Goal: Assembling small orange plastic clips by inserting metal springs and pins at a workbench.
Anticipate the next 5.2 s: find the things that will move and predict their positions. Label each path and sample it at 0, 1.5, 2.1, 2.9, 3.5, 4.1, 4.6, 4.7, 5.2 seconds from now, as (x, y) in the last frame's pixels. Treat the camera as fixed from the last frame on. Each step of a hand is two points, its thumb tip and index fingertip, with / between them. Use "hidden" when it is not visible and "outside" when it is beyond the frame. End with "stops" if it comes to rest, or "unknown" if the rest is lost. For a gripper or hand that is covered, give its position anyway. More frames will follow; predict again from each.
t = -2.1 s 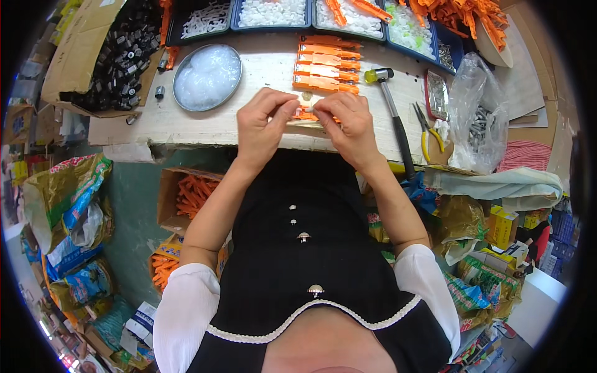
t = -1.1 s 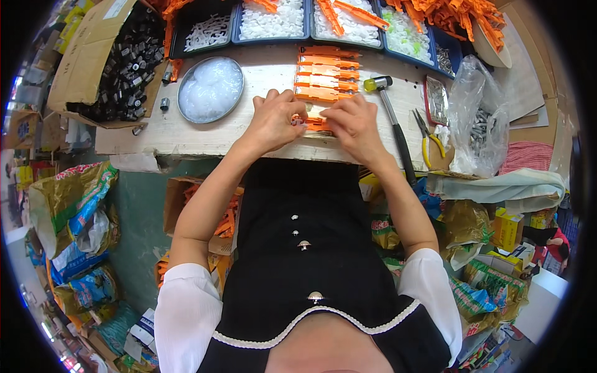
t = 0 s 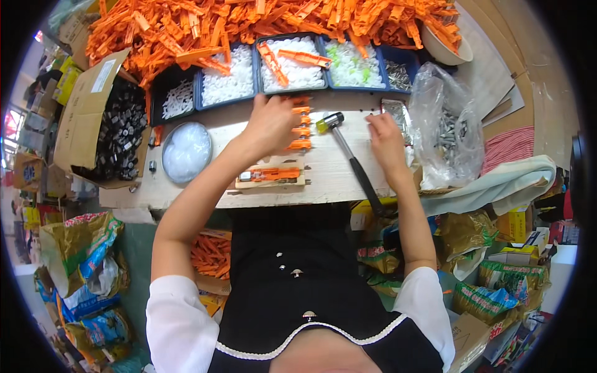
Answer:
small white plastic piece: hidden (288, 157) (273, 161) (265, 178) (264, 173) hidden hidden hidden hidden
tiny metal spring: hidden (300, 149) (277, 155) (266, 171) hidden hidden hidden hidden hidden
left hand: (292, 132)/(290, 127) (284, 161)/(289, 150) (268, 168)/(267, 159) (262, 181)/(260, 173) (260, 177)/(259, 171) (268, 176)/(266, 172) (268, 175)/(267, 172) (268, 175)/(266, 171) (272, 173)/(271, 167)
right hand: (371, 127)/(368, 120) (311, 147)/(307, 140) (283, 149)/(280, 143) (270, 165)/(265, 161) (272, 176)/(268, 170) (281, 172)/(281, 169) (279, 173)/(276, 168) (283, 173)/(279, 168) (449, 131)/(453, 128)

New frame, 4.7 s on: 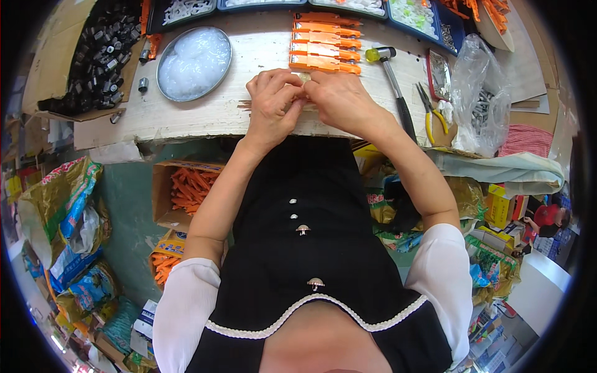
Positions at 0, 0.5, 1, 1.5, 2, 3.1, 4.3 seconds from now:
thin white plastic lever: hidden hidden hidden hidden outside (175, 98) (305, 104)
small gray metal cylinder part: hidden hidden hidden hidden hidden (454, 80) (319, 104)
left hand: (302, 101)/(302, 95) (306, 98)/(306, 92) (293, 83)/(293, 71) (186, 5)/(184, 1) outside (187, 93)/(186, 85) (293, 112)/(299, 104)
right hand: (320, 101)/(316, 94) (480, 102)/(482, 100) (468, 109)/(469, 104) (467, 110)/(467, 103) (472, 108)/(472, 109) (453, 89)/(452, 77) (328, 113)/(325, 102)

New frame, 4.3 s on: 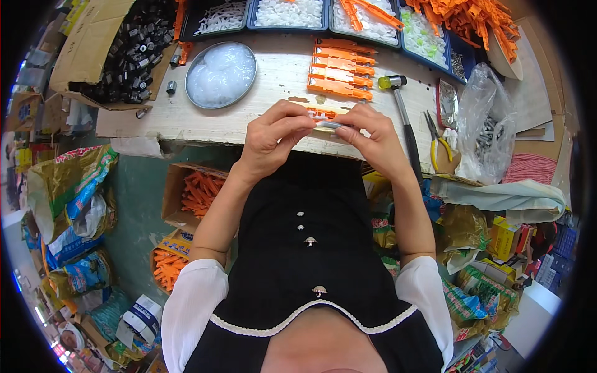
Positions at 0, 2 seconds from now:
small gray metal cylinder part: (331, 125) (344, 124)
left hand: (307, 129)/(312, 123) (321, 121)/(320, 118)
right hand: (339, 134)/(336, 124) (351, 122)/(357, 121)

